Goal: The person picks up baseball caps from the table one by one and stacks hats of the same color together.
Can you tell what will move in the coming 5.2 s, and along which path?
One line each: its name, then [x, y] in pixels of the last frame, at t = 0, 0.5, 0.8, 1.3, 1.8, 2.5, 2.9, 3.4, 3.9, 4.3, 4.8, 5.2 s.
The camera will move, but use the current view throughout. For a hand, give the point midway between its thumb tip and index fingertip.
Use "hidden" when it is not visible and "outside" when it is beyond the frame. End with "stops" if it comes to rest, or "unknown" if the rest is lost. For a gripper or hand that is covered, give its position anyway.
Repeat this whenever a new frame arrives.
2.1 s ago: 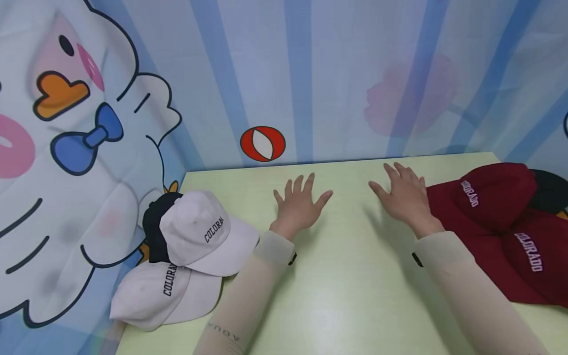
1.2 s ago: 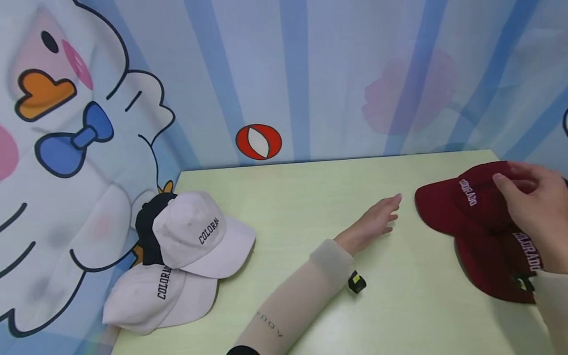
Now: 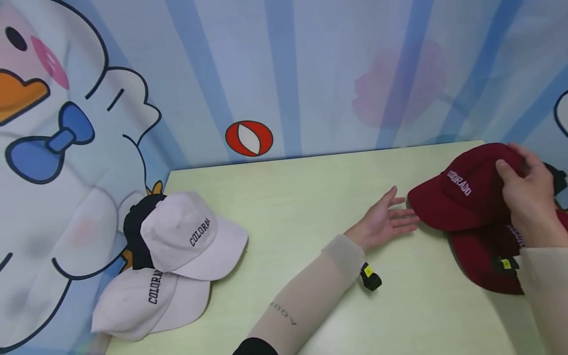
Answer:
maroon COLORADO cap: [467, 187] [437, 183] [411, 187] [369, 206] [324, 211] [292, 202] [287, 199] [276, 197] [271, 196] stops
left hand: [393, 192] [377, 202] [359, 195] [331, 163] [293, 174] [261, 169] [259, 168] [250, 172] [250, 170] [246, 171] [245, 167] [209, 181]
right hand: [490, 152] [455, 144] [425, 147] [369, 157] [325, 162] [312, 184] [302, 200] [291, 199] [285, 198] [286, 197] [289, 204] [268, 225]

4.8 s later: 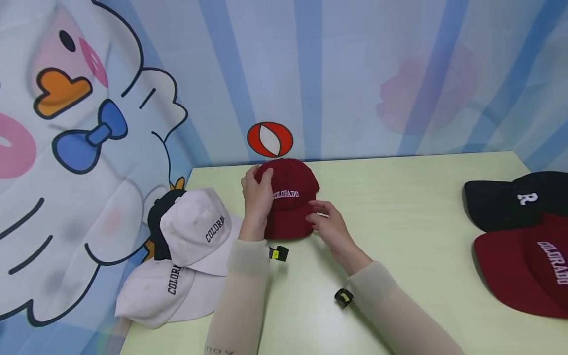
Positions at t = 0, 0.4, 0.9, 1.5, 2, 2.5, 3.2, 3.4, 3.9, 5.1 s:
white COLORADO cap: [203, 232] [203, 232] [212, 232] [213, 233] [219, 229] [255, 233] [305, 241] [319, 235] [340, 230] [359, 197]
left hand: [264, 168] [230, 179] [179, 205] [188, 206] [196, 196] [233, 193] [289, 193] [297, 189] [312, 179] [322, 181]
right hand: [306, 206] [284, 226] [258, 243] [255, 247] [260, 247] [287, 207] [320, 195] [335, 191] [363, 183] [387, 161]

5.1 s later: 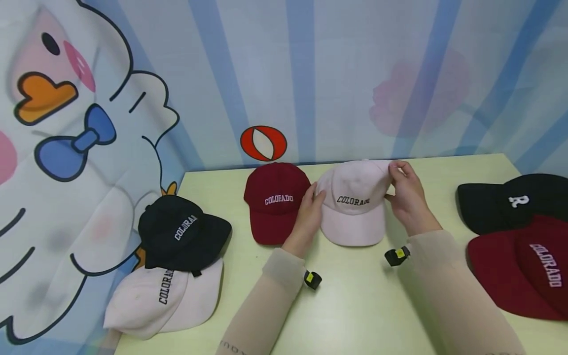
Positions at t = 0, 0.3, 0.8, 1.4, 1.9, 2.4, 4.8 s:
white COLORADO cap: [353, 201] [350, 199] [347, 198] [340, 199] [331, 201] stops
left hand: [316, 185] [315, 184] [317, 187] [313, 189] [305, 189] [306, 188] [471, 255]
right hand: [381, 164] [373, 161] [365, 170] [358, 173] [348, 175] [353, 178] unknown

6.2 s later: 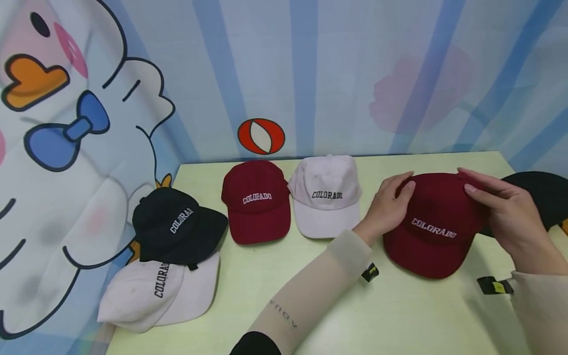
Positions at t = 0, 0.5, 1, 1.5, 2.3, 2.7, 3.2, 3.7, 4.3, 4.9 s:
maroon COLORADO cap: [435, 223] [417, 211] [407, 201] [405, 201] stops
left hand: [401, 177] [380, 172] [372, 168] [370, 173] [371, 175] [367, 182] [305, 194] [236, 208] [162, 214] [148, 218]
right hand: [448, 176] [429, 166] [426, 183] [421, 185] [423, 185] [411, 186] [351, 205] [281, 226] [238, 236] [225, 236]

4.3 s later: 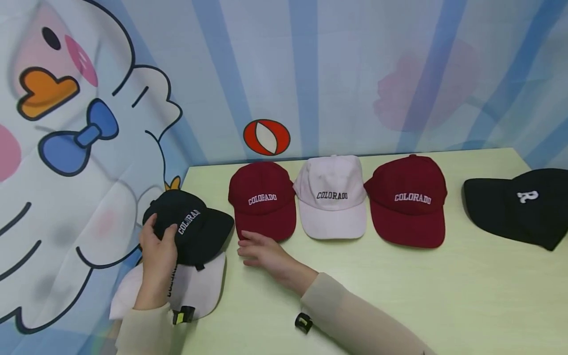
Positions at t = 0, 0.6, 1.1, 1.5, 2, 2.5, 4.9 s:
black COLORADO cap: [187, 226] [185, 228] [186, 222] [191, 215] [260, 233] [319, 250] [497, 195]
left hand: [170, 215] [158, 220] [169, 210] [168, 201] [235, 201] [289, 209] [444, 184]
right hand: [243, 236] [231, 237] [233, 237] [255, 232] [302, 194] [333, 206] [519, 166]

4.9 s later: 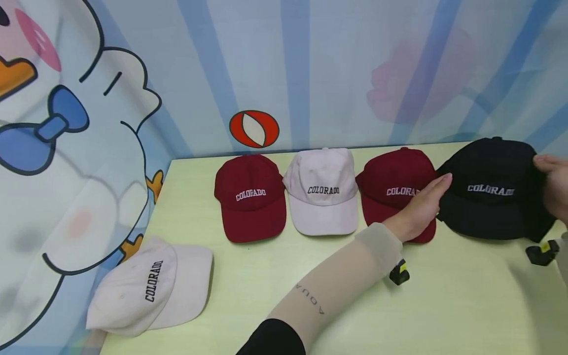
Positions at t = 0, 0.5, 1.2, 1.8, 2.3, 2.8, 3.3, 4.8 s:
maroon COLORADO cap: [250, 197] [250, 197] [250, 197] [250, 197] [250, 197] [250, 197] [243, 200] [271, 196]
black COLORADO cap: [489, 188] [475, 186] [462, 186] stops
left hand: [437, 178] [433, 182] [417, 183] [383, 184] [300, 188] [227, 192] [208, 196] [236, 182]
right hand: [509, 158] [495, 153] [482, 154] [476, 156] [362, 187] [286, 195] [262, 196] [301, 191]

